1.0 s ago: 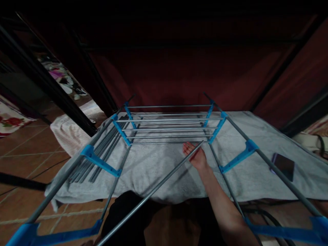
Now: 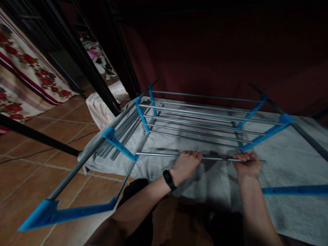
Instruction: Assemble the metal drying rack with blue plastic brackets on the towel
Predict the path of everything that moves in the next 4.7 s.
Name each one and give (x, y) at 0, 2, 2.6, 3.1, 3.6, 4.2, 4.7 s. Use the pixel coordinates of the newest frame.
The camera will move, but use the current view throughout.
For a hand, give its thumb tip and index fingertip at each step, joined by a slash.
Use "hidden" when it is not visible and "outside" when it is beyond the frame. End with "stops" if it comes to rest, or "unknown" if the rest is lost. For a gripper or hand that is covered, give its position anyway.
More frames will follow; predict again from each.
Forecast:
grey metal rod: (197, 157) (186, 169) (189, 167) (189, 171) stops
left hand: (196, 160)/(199, 161) (204, 171)/(203, 171) (202, 171)/(202, 169) (204, 176)/(203, 175) stops

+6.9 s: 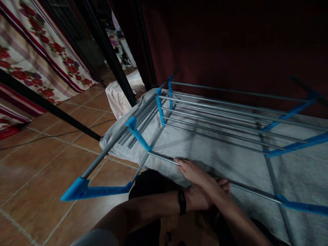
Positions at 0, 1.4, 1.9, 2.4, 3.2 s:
left hand: (220, 201)/(228, 194) (148, 153)/(149, 151) (149, 153)/(149, 153) stops

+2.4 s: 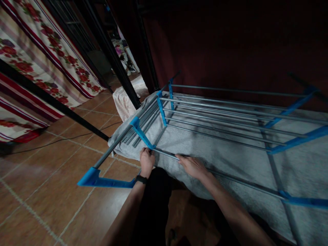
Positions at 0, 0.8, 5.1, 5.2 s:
grey metal rod: (206, 169) (207, 169) (209, 158) (209, 158)
right hand: (180, 162)/(176, 156) (180, 162)/(176, 156) (286, 182)/(287, 180) (285, 182)/(287, 181)

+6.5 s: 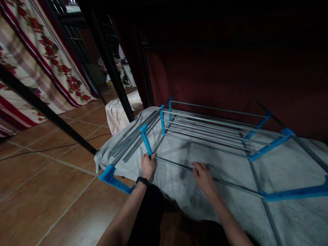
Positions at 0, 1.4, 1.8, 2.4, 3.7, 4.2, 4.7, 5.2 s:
grey metal rod: hidden hidden hidden (145, 133) (112, 138) (143, 164) (176, 192) (189, 180)
right hand: (196, 170)/(191, 165) (188, 172)/(185, 168) (188, 171)/(185, 169) (188, 171)/(185, 169) (187, 172)/(185, 167) (197, 168)/(194, 163) (225, 160)/(220, 159) (246, 161)/(243, 161)

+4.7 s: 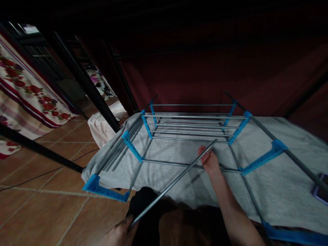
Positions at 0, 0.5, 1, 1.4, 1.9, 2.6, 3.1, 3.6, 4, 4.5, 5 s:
grey metal rod: (168, 188) (178, 174) (179, 160) (188, 160) (185, 158) (185, 161) (189, 162) stops
right hand: (206, 149)/(202, 149) (224, 146)/(221, 146) (221, 146)/(222, 147) (221, 148)/(222, 148) (219, 149)/(221, 149) (216, 147)/(217, 149) (219, 152)/(219, 154) (223, 156)/(224, 159) (225, 156)/(225, 159) (232, 168)/(233, 167) unknown

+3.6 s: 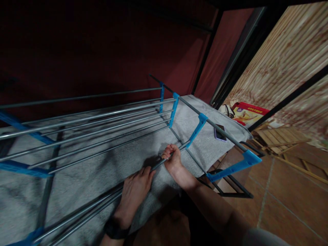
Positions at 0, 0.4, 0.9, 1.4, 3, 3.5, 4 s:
left hand: (153, 173)/(150, 173) (154, 172)/(151, 169) stops
right hand: (170, 146)/(171, 149) (171, 145)/(172, 148) (180, 153)/(180, 151) unknown

